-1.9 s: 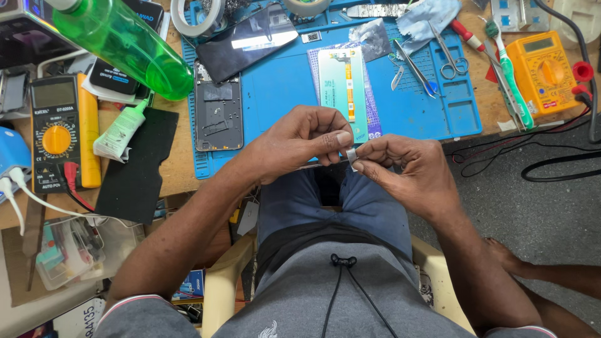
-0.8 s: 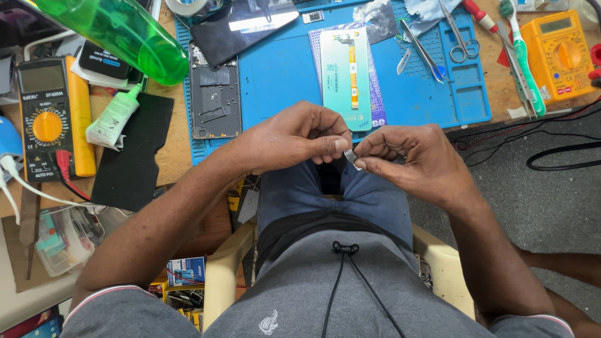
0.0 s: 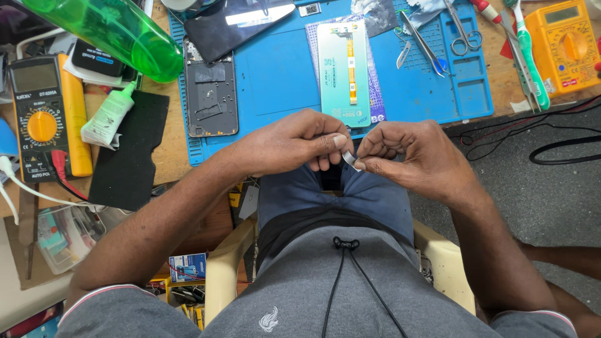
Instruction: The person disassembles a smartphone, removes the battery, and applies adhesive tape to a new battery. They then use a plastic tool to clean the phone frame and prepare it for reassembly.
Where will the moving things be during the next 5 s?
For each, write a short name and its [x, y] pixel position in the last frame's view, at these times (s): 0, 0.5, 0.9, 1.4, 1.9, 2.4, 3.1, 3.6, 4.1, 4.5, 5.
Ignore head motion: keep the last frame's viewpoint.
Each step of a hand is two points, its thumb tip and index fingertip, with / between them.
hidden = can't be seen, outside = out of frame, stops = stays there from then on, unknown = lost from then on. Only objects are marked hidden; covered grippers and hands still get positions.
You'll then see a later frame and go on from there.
small dark adhesive tape strip: [350, 160] [351, 149] [346, 121] [358, 104] [374, 83] [359, 76] [357, 84] [355, 63] outside outside outside
white tape backing strip: hidden hidden hidden hidden hidden [368, 64] [333, 69] [293, 122] stops
phone screen with teal backing: [344, 74] [344, 74] [344, 74] [344, 74] [344, 74] [344, 74] [344, 74] [341, 65] [364, 42] [377, 28] [382, 34]
left hand: [348, 141]/[349, 155] [343, 135]/[335, 138] [327, 109]/[321, 119] [315, 98]/[319, 106] [368, 87]/[374, 73] [349, 63]/[350, 49] [329, 79]/[329, 61] [333, 50]/[313, 14] [341, 31]/outside [357, 4]/outside outside
right hand: [361, 164]/[360, 157] [364, 157]/[361, 143] [363, 129]/[362, 112] [368, 106]/[381, 79] [383, 86]/[398, 30] [373, 86]/[371, 66] [374, 89]/[370, 83] [369, 77]/[366, 75] [463, 14]/[468, 2] outside outside

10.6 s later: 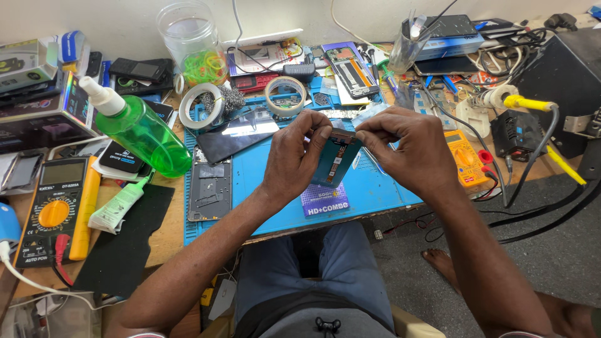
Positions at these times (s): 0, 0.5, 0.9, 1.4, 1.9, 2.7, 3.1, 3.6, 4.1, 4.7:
left hand: [329, 126]/[327, 130] [328, 125]/[325, 129] [329, 126]/[327, 129] [328, 127]/[327, 127] [331, 136]/[332, 126] [335, 134]/[339, 124] [334, 134]/[339, 127] [334, 135]/[338, 129] [338, 132]/[336, 128] [332, 132]/[337, 122]
right hand: [360, 137]/[360, 127] [359, 139]/[360, 130] [361, 138]/[362, 129] [362, 137]/[362, 128] [362, 136]/[362, 129] [356, 138]/[354, 128] [359, 143]/[356, 128] [358, 152]/[351, 135] [349, 136]/[352, 126] [344, 135]/[347, 125]

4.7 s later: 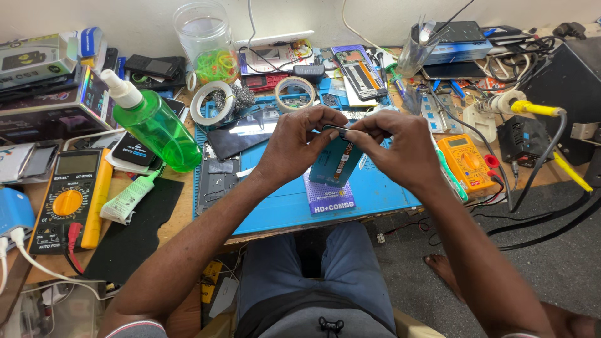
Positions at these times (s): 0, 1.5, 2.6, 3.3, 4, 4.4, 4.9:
left hand: [338, 132]/[342, 122] [347, 143]/[347, 136] [362, 149]/[349, 142] [363, 153]/[349, 144] [362, 151]/[349, 138] [361, 149]/[344, 114] [361, 149]/[343, 109]
right hand: [349, 135]/[352, 126] [364, 145]/[366, 136] [370, 146]/[370, 134] [368, 146]/[368, 136] [361, 148]/[355, 127] [351, 140]/[348, 123] [345, 133]/[346, 118]

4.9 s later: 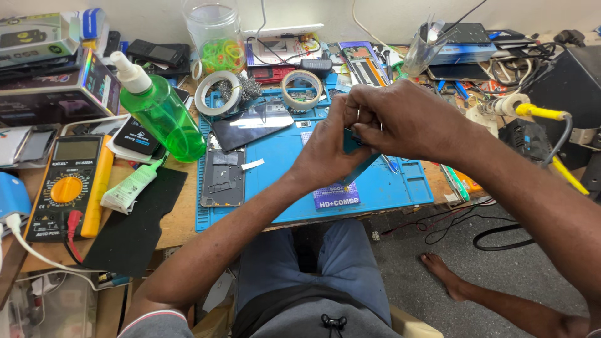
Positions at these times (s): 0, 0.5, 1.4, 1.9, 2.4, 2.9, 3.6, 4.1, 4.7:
phone screen with teal backing: [353, 150] [345, 152] [350, 156] [337, 142] [327, 130] [368, 122] [321, 155] [362, 119] [291, 80]
purple screen packaging sleeve: [334, 177] [334, 177] [334, 177] [334, 177] [334, 177] [334, 177] [334, 177] [356, 131] [295, 93]
left hand: [375, 147]/[359, 104] [353, 127]/[354, 124] [349, 124]/[355, 122] [291, 112]/[312, 113] [322, 163]/[327, 148] [292, 147]/[289, 127] [311, 177]/[305, 159] [304, 183]/[297, 151] [308, 194]/[296, 159]
right hand: [361, 130]/[363, 114] [361, 126]/[358, 112] [373, 137]/[368, 104] [385, 139]/[384, 127] [356, 177]/[362, 151] [392, 164]/[395, 150] [343, 185]/[355, 158] [367, 134]/[372, 123] [308, 86]/[303, 78]

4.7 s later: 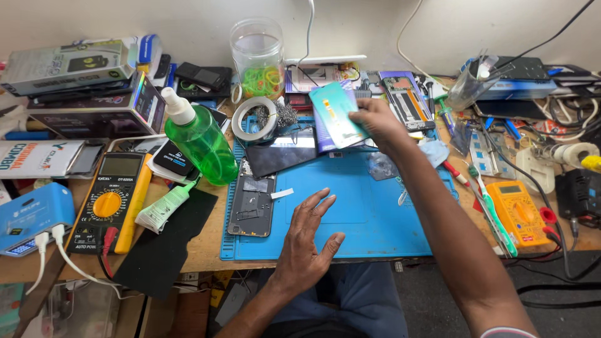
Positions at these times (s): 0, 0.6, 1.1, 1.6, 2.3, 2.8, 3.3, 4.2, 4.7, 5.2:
phone screen with teal backing: [337, 115] [356, 133] stops
purple screen packaging sleeve: [335, 121] [342, 139] stops
phone frame with exposed components: [408, 103] [407, 104] [401, 124] [362, 223] [368, 207] [364, 214] [366, 212] [369, 216] [367, 222] [365, 220]
curved metal tweezers: [422, 191] [422, 191] [422, 191] [422, 191] [422, 191] [422, 191] [422, 191] [467, 251] [435, 256] [422, 254]
left hand: [344, 235]/[334, 197] [348, 234]/[338, 198] [338, 223]/[327, 188] [337, 254]/[328, 192] [333, 210]/[326, 178] [332, 241]/[321, 190] [331, 237]/[328, 187] [367, 240]/[381, 212] [374, 246]/[369, 226] [365, 237]/[355, 230]
right hand: [349, 115]/[344, 105] [401, 118]/[421, 96] [410, 159]/[423, 118] [407, 228]/[406, 185] [400, 189]/[397, 194] [416, 183]/[415, 178] [451, 199]/[453, 193] [434, 242]/[442, 233] [412, 241]/[416, 228] [411, 243]/[409, 230]

